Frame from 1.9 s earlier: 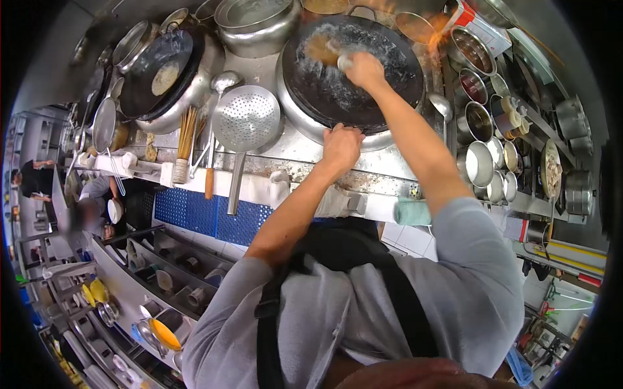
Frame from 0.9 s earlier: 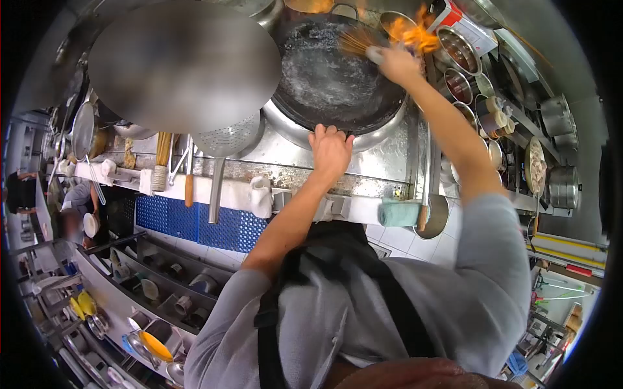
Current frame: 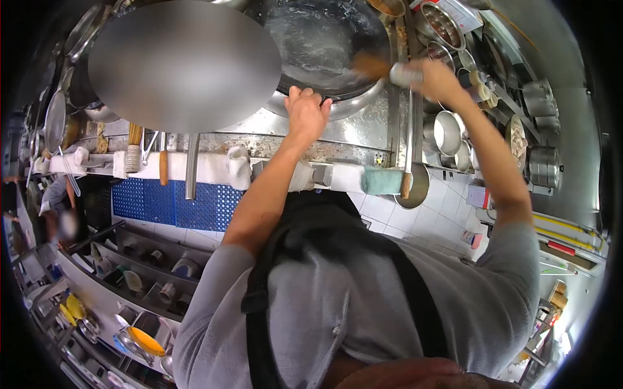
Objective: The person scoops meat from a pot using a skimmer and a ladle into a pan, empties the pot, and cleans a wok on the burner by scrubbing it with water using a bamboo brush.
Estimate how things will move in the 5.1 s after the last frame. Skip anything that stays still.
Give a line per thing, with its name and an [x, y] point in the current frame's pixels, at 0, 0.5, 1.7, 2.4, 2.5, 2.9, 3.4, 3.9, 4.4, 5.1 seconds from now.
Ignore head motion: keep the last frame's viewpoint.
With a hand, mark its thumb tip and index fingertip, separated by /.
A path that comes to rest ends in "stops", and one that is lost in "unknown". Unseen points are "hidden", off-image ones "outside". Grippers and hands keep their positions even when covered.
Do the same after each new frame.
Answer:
bamboo brush with white handle: [386, 71] [338, 16] [343, 85] [299, 20] [296, 38] [276, 35] [315, 10] [277, 37] [300, 29] [287, 51]
left hand: [330, 102]/[320, 105] [328, 102]/[318, 107] [260, 127]/[258, 122] [333, 105]/[321, 109] [334, 105]/[322, 109] [334, 104]/[321, 109] [333, 102]/[328, 105] [329, 103]/[326, 105] [329, 102]/[326, 102] [282, 100]/[282, 100]
right hand: [404, 79]/[408, 70] [351, 27]/[353, 22] [379, 91]/[372, 75] [317, 35]/[318, 27] [317, 52]/[316, 41] [296, 47]/[296, 41] [328, 28]/[324, 22] [297, 52]/[296, 42] [316, 42]/[315, 32] [307, 61]/[306, 52]

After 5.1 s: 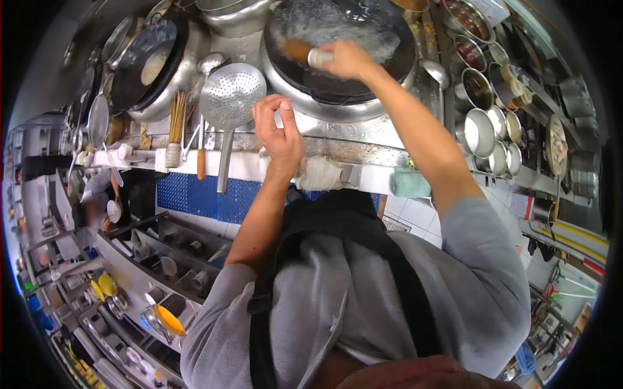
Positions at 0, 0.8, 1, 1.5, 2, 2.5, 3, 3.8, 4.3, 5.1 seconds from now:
large black wok: [340, 45] [346, 50] [344, 48] [337, 32] outside [323, 11] [340, 42] stops
bamboo brush with white handle: [307, 54] [362, 33] [441, 81] [412, 147] stops
long steel ladle with wooden grip: [442, 99] [442, 99] [442, 104] [442, 116] [446, 113] outside outside [249, 113] [337, 186] outside
left hand: [290, 102]/[291, 102] [353, 114]/[339, 114] [352, 112]/[335, 113] [335, 95]/[314, 103] [303, 41]/[292, 62] [348, 75]/[330, 85] [344, 114]/[340, 103] [214, 159]/[209, 155] [237, 178]/[239, 172] [322, 200]/[323, 184]
right hand: [323, 63]/[323, 55] [380, 68]/[388, 49] [433, 129]/[452, 113] [432, 190]/[444, 180] [445, 177]/[448, 177] [443, 54]/[439, 42] [256, 1]/[258, 2] [269, 153]/[268, 152] [353, 257]/[360, 233] outside

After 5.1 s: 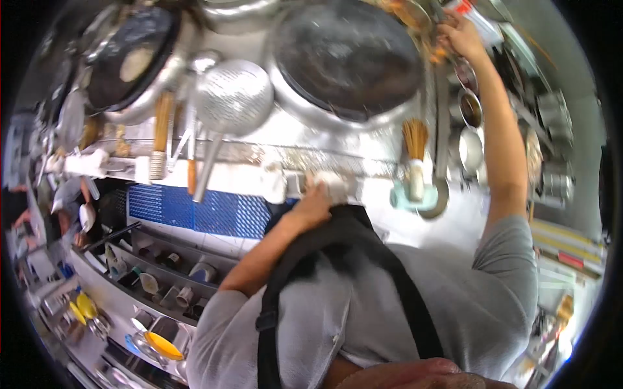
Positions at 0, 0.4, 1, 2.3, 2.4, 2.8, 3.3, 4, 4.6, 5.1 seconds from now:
large black wok: [348, 58] [348, 58] [348, 58] [385, 66] [382, 62] [360, 55] [360, 53] [363, 55] [359, 55] [362, 61]
bamboo brush with white handle: [416, 159] hidden hidden [444, 155] [451, 118] [366, 39] [325, 39] [405, 42] [317, 46] [375, 79]
long steel ladle with wooden grip: [434, 15] outside [399, 14] [469, 136] stops
left hand: [329, 216]/[329, 199] [259, 236]/[256, 212] [307, 50]/[316, 49] [375, 124]/[358, 127] [374, 124]/[358, 126] [376, 122]/[364, 125] [374, 122]/[363, 127] [374, 119]/[369, 123] [371, 120]/[366, 125] [364, 119]/[359, 120]
right hand: [439, 23]/[440, 10] outside/[272, 0] [405, 52]/[405, 53] [435, 193]/[445, 173] [443, 171]/[459, 152] [380, 51]/[380, 47] [343, 60]/[345, 48] [422, 59]/[415, 49] [335, 69]/[336, 54] [404, 90]/[394, 74]

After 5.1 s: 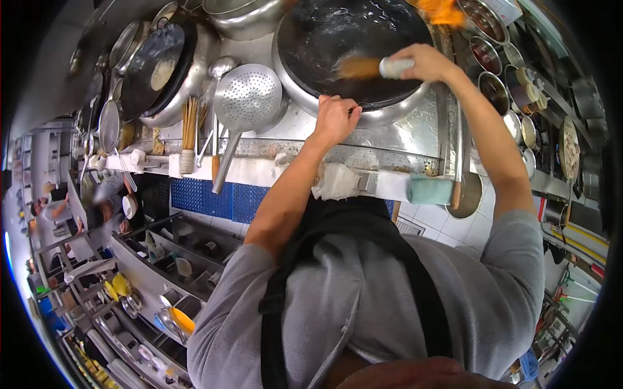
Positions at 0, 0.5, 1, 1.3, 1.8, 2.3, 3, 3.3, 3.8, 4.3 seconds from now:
large black wok: [354, 51] [350, 44] [360, 45] [352, 44] [356, 44] [349, 40] [361, 53] [358, 75] outside [315, 41]
bamboo brush with white handle: [374, 67] [341, 75] [355, 26] [367, 65] [322, 19] [319, 53] [349, 85] [460, 87] [438, 148] [488, 83]
left hand: [360, 109]/[357, 111] [338, 107]/[331, 108] [362, 115]/[354, 116] [370, 113]/[361, 118] [343, 109]/[334, 112] [363, 113]/[356, 113] [367, 117]/[353, 121] [375, 143]/[354, 144] [290, 17]/[280, 36] [359, 111]/[336, 123]
right hand: [403, 75]/[392, 60] [370, 73]/[356, 61] [371, 37]/[371, 29] [397, 82]/[387, 64] [331, 40]/[336, 28] [342, 73]/[339, 56] [383, 98]/[370, 78] [472, 136]/[482, 110] [443, 193]/[456, 171] [491, 127]/[492, 110]

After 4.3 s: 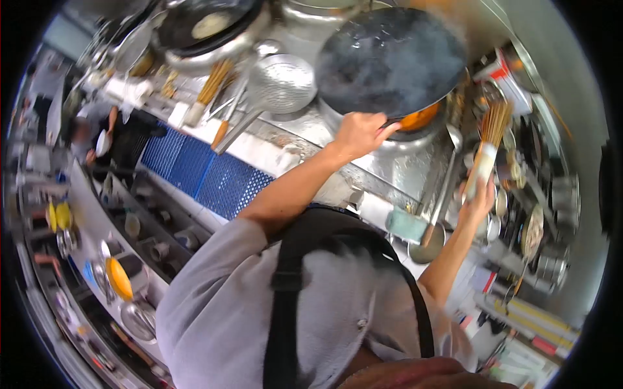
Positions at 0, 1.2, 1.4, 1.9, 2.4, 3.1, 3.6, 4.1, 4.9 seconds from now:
large black wok: [391, 64] [396, 83] [393, 83] [395, 85] [398, 84] [399, 84] [406, 85] [413, 89] [417, 95]
bamboo brush with white handle: [489, 146] [391, 66] [402, 89] [449, 79] [453, 66] [377, 112] [364, 83] [371, 72] [463, 83]
left hand: [398, 128]/[376, 130] [391, 137]/[383, 136] [389, 139]/[381, 138] [389, 140]/[380, 140] [382, 135]/[380, 132] [389, 140]/[381, 139] [393, 142]/[384, 141] [391, 138]/[385, 134] [386, 138]/[387, 135]
right hand: [482, 177]/[485, 166] [393, 88]/[399, 79] [415, 109]/[417, 96] [446, 98]/[450, 89] [449, 83]/[453, 76] [401, 135]/[393, 111] [381, 114]/[375, 89] [382, 103]/[378, 84] [459, 105]/[465, 90]

